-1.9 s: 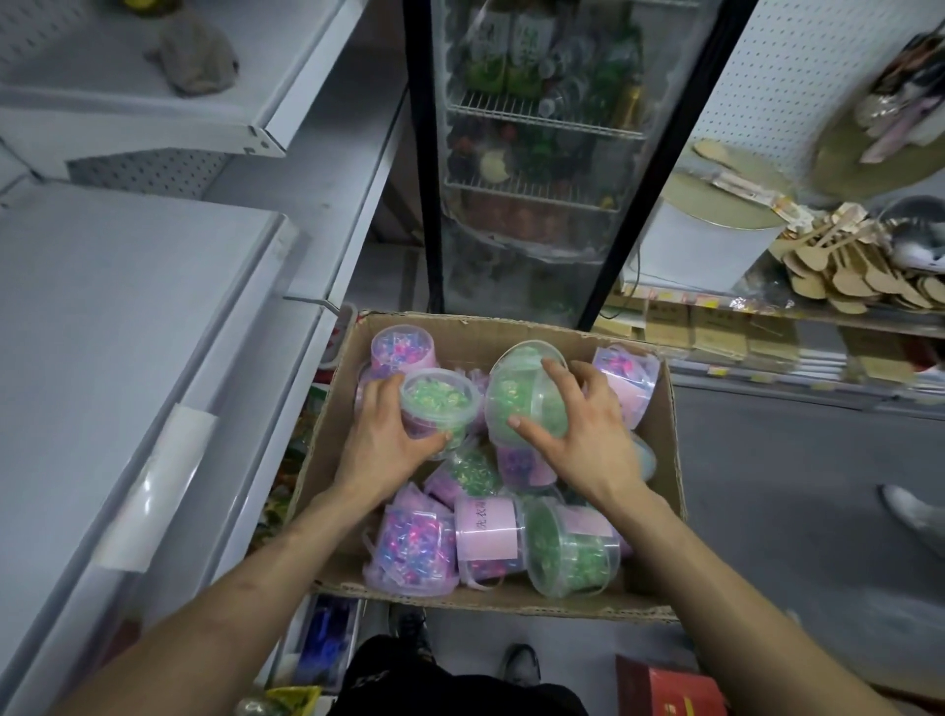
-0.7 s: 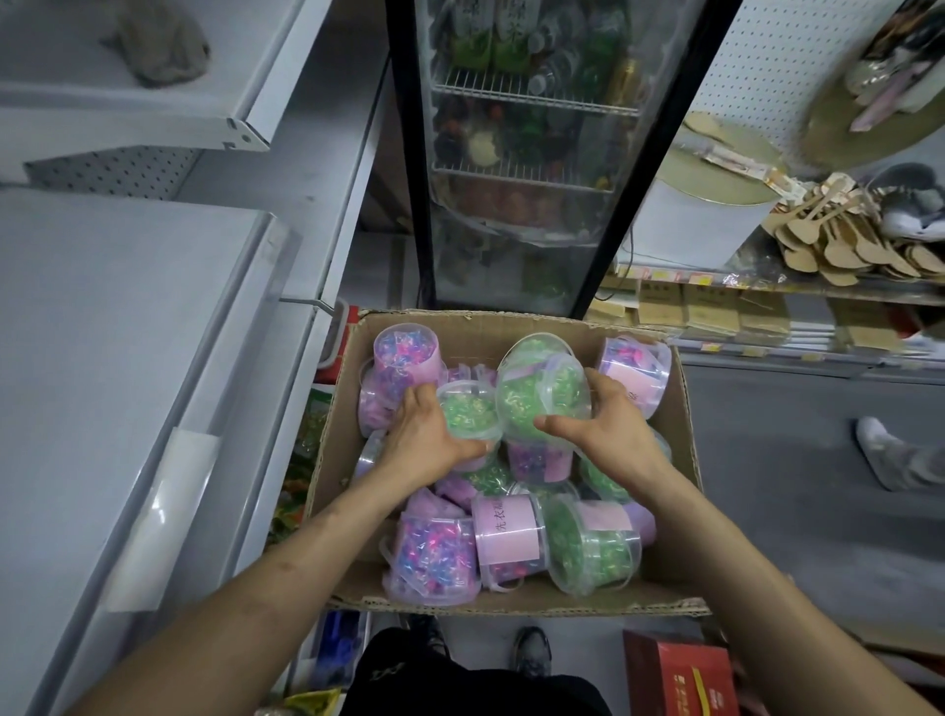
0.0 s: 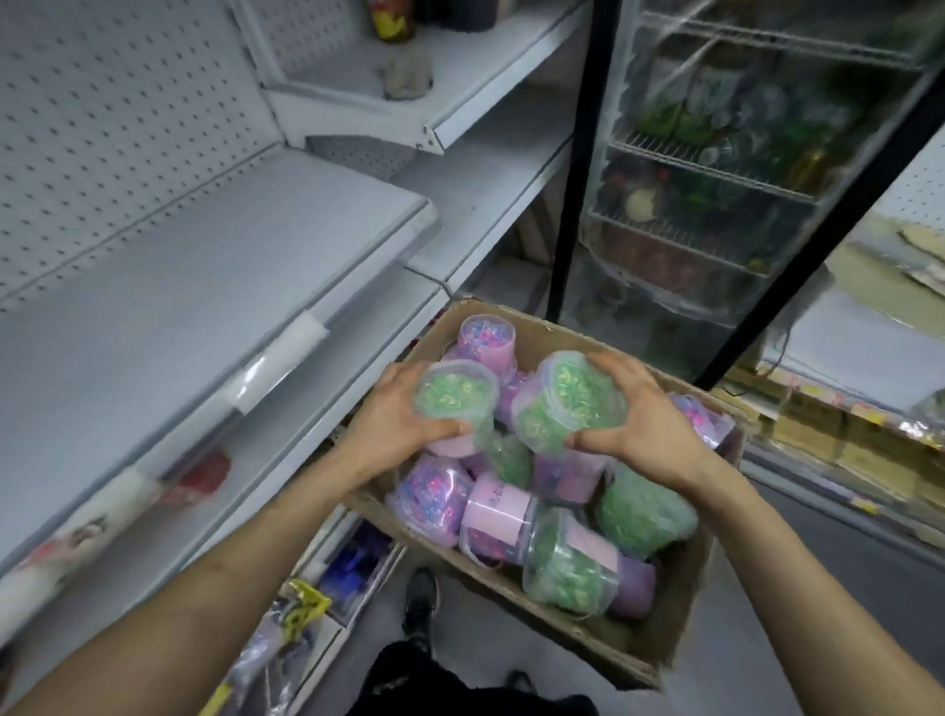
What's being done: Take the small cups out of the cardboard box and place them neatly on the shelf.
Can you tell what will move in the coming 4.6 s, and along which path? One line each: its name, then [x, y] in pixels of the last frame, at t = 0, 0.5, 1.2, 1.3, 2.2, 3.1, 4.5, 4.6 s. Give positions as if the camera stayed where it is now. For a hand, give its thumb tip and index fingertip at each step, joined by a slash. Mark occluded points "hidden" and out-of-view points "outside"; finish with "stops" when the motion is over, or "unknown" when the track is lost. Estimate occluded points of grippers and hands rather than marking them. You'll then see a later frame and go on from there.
clear cup of green beads with pink label: [455, 402] [227, 398] outside outside outside outside [38, 389] [33, 393]
clear cup of green beads with pink label: [567, 402] [377, 386] outside outside outside outside outside outside
left hand: [467, 430]/[441, 367] [232, 445]/[144, 369] outside outside outside outside outside outside
right hand: [566, 445]/[586, 360] [399, 426]/[369, 327] outside outside outside outside [44, 371]/outside [22, 389]/outside

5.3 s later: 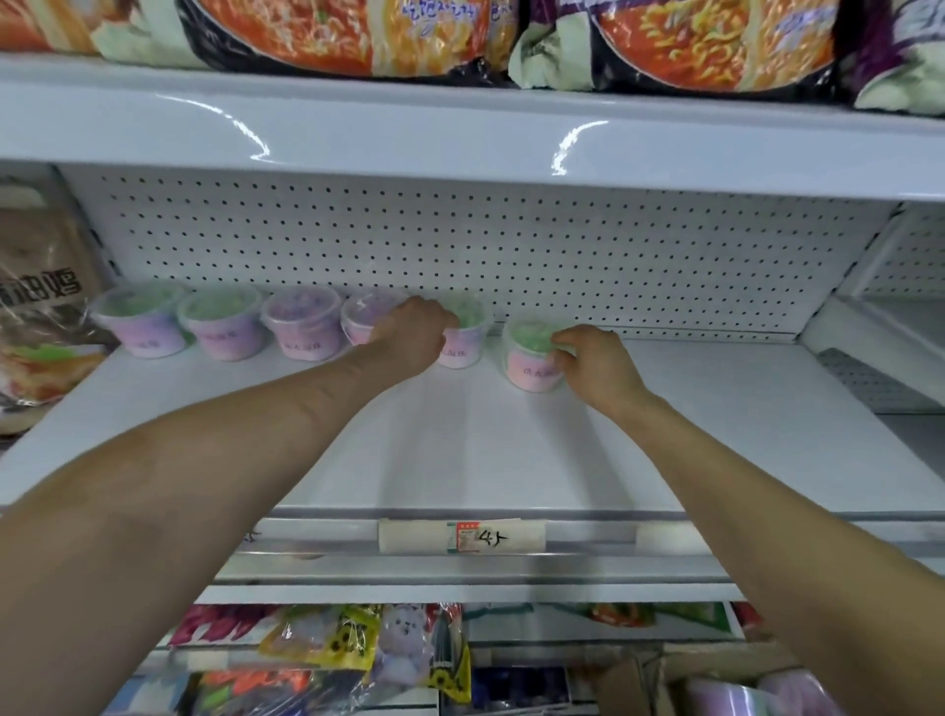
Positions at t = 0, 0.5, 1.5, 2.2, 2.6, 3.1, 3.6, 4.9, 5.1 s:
clear cup of green beads with pink label: [533, 354] [526, 334] [528, 326] stops
left hand: [431, 333]/[449, 327] [444, 330]/[450, 315] [538, 391]/[551, 333] [816, 680]/[882, 592] outside/[937, 696] outside outside outside outside
right hand: [565, 354]/[559, 349] [556, 340]/[544, 331] [573, 401]/[600, 346] outside outside outside outside outside outside

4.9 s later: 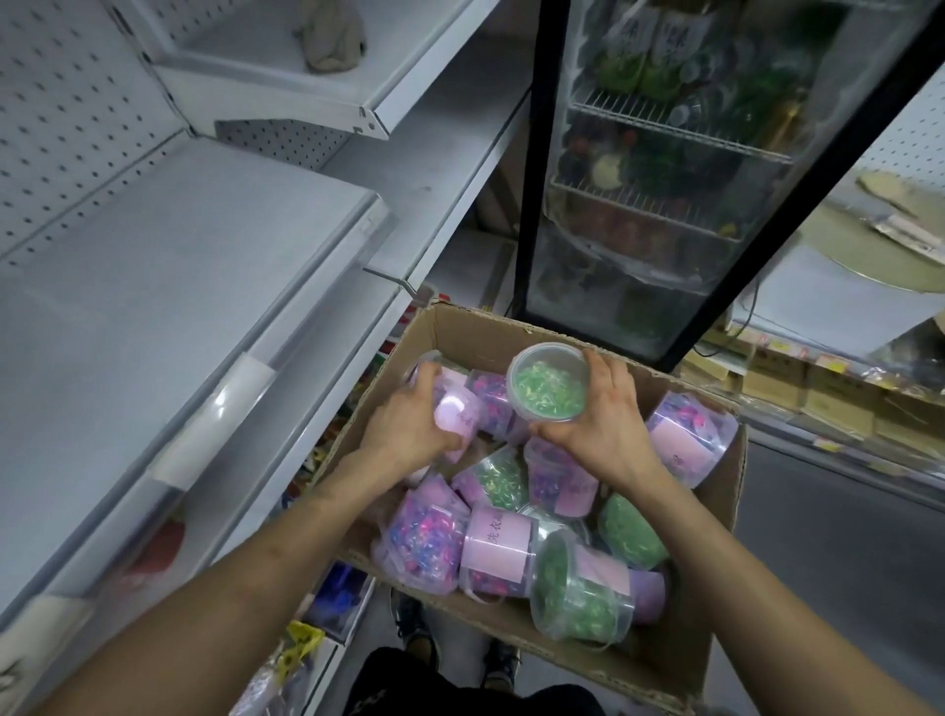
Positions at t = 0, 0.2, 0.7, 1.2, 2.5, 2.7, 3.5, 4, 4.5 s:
clear cup of green beads with pink label: [548, 385] [537, 369] [320, 339] outside outside outside outside outside outside
clear cup of pink and blue beads: [450, 409] [437, 407] [187, 402] outside outside outside outside [60, 278] [1, 245]
left hand: [462, 446]/[443, 371] [447, 437]/[421, 362] [220, 435]/[91, 351] outside outside outside outside outside outside
right hand: [534, 424]/[584, 353] [523, 408]/[566, 329] [331, 375]/[353, 256] outside outside outside outside [115, 279]/[73, 238] [42, 229]/[37, 241]

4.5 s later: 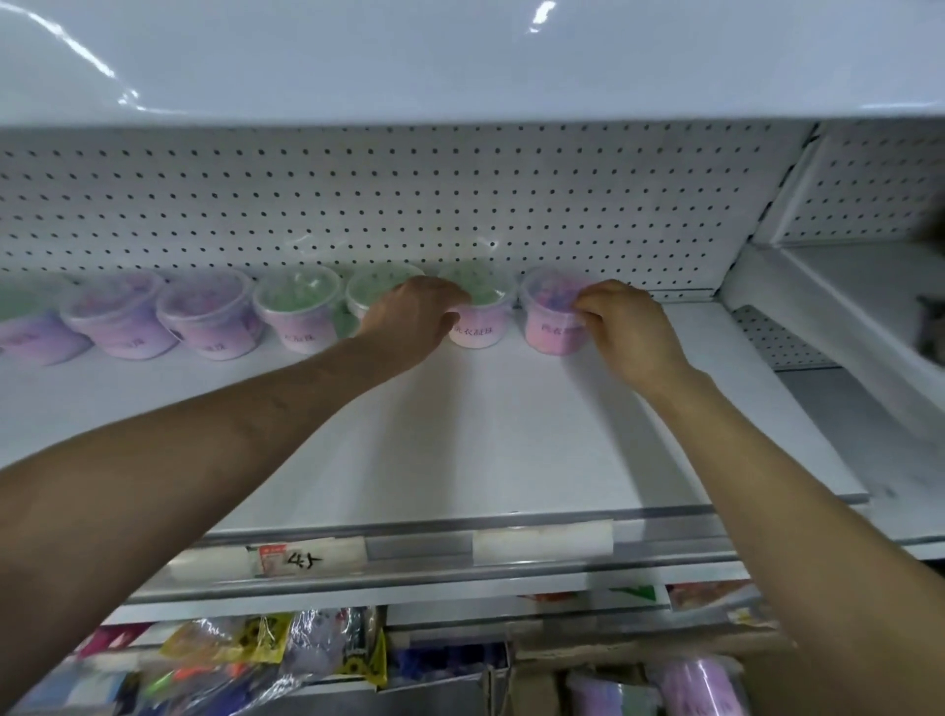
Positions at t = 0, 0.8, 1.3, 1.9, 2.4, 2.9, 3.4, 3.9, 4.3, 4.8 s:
left hand: [448, 310]/[461, 295] [461, 345]/[468, 300] [638, 614]/[690, 524] outside outside outside outside outside outside outside
right hand: [586, 319]/[573, 320] [584, 334]/[586, 303] [641, 669]/[758, 629] outside outside outside outside outside outside outside

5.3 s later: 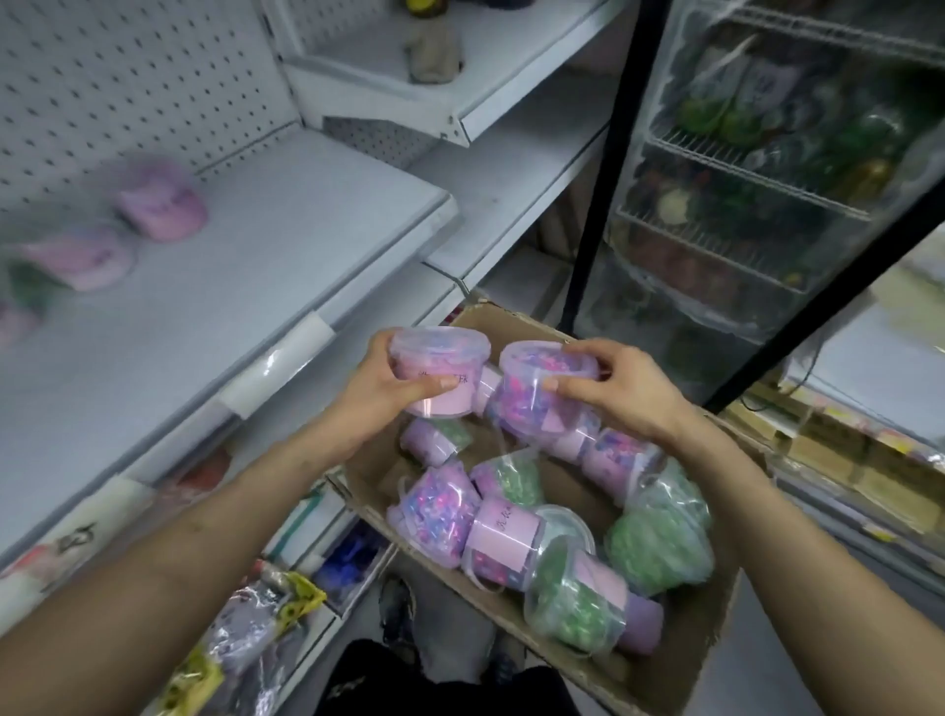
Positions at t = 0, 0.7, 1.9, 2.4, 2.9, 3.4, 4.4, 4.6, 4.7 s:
clear cup of pink and blue beads: [440, 369] [167, 314] [157, 290] [143, 291] [143, 284] [212, 247] [268, 192] stops
clear cup of pink and blue beads: [540, 387] [322, 265] [260, 192] [239, 166] [232, 162] stops
left hand: [452, 385]/[415, 340] [155, 335]/[106, 278] [166, 288]/[100, 259] [152, 290]/[77, 257] [151, 279]/[72, 249] [232, 260]/[156, 230] [134, 194]/[143, 174] [129, 202]/[139, 178] [133, 204]/[139, 178]
right hand: [544, 386]/[561, 354] [262, 261]/[325, 210] [262, 187]/[255, 170] [251, 152]/[236, 148] [243, 146]/[226, 139] [225, 228]/[208, 212] [285, 185]/[271, 176] [294, 179]/[276, 176] [296, 179]/[277, 177]

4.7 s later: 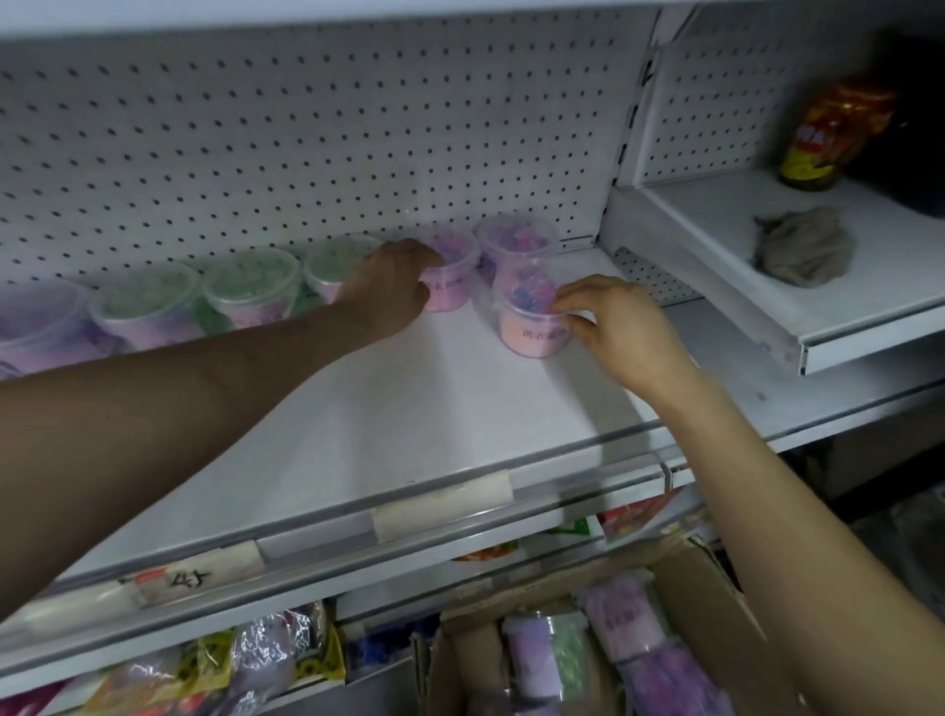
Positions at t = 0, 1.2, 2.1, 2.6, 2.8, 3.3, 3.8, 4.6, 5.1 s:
clear cup of pink and blue beads: outside outside outside outside outside outside outside outside [609, 704]
left hand: [415, 280]/[433, 258] [430, 318]/[456, 269] outside outside outside outside outside outside/[620, 683] outside/[614, 671]
right hand: [569, 322]/[551, 311] [581, 346]/[601, 311] outside outside outside outside outside outside outside

